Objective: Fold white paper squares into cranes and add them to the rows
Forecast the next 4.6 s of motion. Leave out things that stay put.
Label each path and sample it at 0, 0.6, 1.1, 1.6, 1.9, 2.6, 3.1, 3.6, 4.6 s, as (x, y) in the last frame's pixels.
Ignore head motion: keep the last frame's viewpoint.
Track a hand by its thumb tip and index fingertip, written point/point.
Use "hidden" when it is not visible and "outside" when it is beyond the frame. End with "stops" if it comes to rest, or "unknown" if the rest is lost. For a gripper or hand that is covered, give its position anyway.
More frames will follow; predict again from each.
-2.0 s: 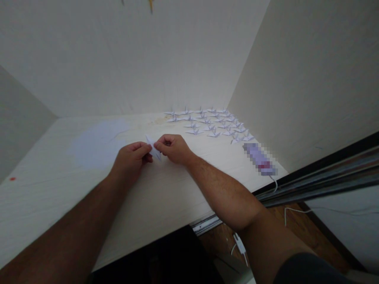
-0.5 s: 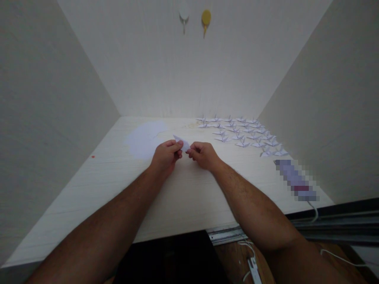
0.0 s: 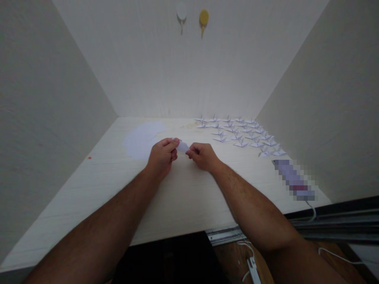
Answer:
left hand: (180, 140)/(178, 145) (176, 139)/(176, 142) (174, 135)/(179, 143) (189, 150)/(185, 150) (190, 152)/(188, 152) (187, 149)/(183, 144) (186, 153)/(185, 139) (186, 150)/(186, 146) (185, 147)/(183, 147)
right hand: (187, 152)/(190, 157) (186, 153)/(189, 158) (190, 146)/(188, 143) (191, 147)/(188, 142) (189, 147)/(191, 146) (190, 146)/(192, 147) (189, 150)/(189, 147) (187, 150)/(190, 148) (190, 150)/(187, 150)

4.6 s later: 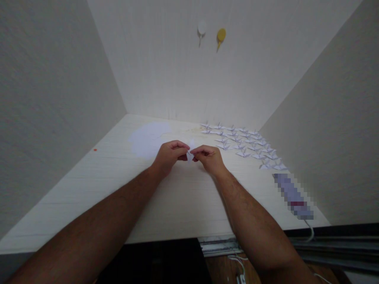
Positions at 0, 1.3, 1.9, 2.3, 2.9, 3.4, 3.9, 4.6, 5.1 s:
right hand: (194, 154)/(192, 153) (193, 151)/(195, 153) (192, 152)/(194, 153) (192, 153)/(193, 156) (191, 154)/(193, 157) (192, 152)/(196, 146) (195, 149)/(196, 150) stops

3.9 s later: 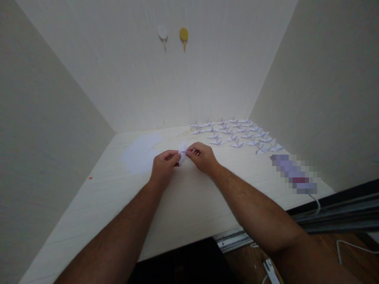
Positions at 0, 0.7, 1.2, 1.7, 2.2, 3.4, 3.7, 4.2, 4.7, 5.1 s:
left hand: (182, 155)/(181, 155) (184, 155)/(180, 156) (185, 156)/(180, 156) (190, 160)/(187, 153) (189, 160)/(188, 151) (186, 162)/(185, 146) (187, 160)/(186, 148) (185, 158)/(180, 148) (186, 159)/(183, 147) (186, 158)/(184, 149)
right hand: (187, 153)/(188, 154) (188, 155)/(186, 154) (189, 156)/(186, 154) (184, 158)/(184, 156) (186, 158)/(185, 156) (189, 158)/(189, 158) (186, 160)/(186, 158) (183, 162)/(183, 156) (188, 155)/(190, 157) (186, 156)/(189, 157)

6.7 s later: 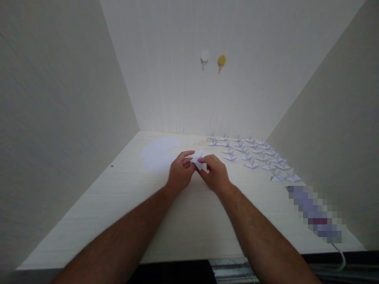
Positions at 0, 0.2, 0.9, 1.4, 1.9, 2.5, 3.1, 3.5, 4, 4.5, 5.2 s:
left hand: (197, 164)/(195, 154) (200, 164)/(198, 155) (198, 166)/(199, 154) (202, 166)/(201, 155) (203, 167)/(204, 156) (199, 167)/(202, 156) (196, 167)/(199, 155) (196, 167)/(201, 156) (199, 166)/(199, 156) (198, 166)/(198, 157) (197, 160)/(194, 158)
right hand: (198, 167)/(199, 162) (199, 166)/(198, 163) (199, 164)/(199, 165) (201, 162)/(200, 165) (204, 162)/(199, 160) (202, 164)/(198, 162) (206, 162)/(199, 159) (205, 162)/(201, 157) (202, 165)/(199, 162) (203, 165)/(198, 162) (198, 165)/(197, 161)

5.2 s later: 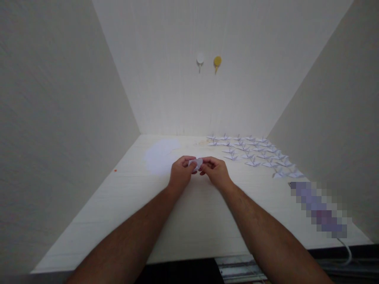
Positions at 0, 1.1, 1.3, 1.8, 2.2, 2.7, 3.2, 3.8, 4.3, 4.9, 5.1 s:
partly folded white paper: (197, 163) (194, 163) (197, 165) (198, 166) (198, 167) (199, 169) (197, 171) (196, 171) (197, 167) (195, 163) (195, 163)

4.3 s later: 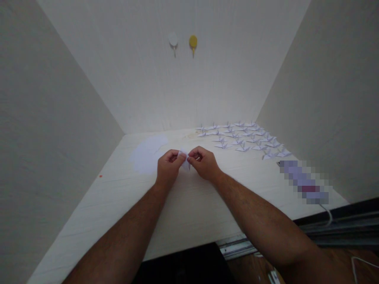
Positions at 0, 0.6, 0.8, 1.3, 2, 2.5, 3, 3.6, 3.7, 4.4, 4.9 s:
left hand: (185, 155)/(184, 156) (184, 155)/(182, 153) (184, 155)/(182, 153) (186, 157)/(178, 145) (187, 158)/(181, 146) (186, 160)/(184, 160) (186, 160)/(185, 161) (185, 157)/(187, 154) (186, 158)/(186, 151) (184, 155)/(179, 150) (188, 159)/(185, 157)

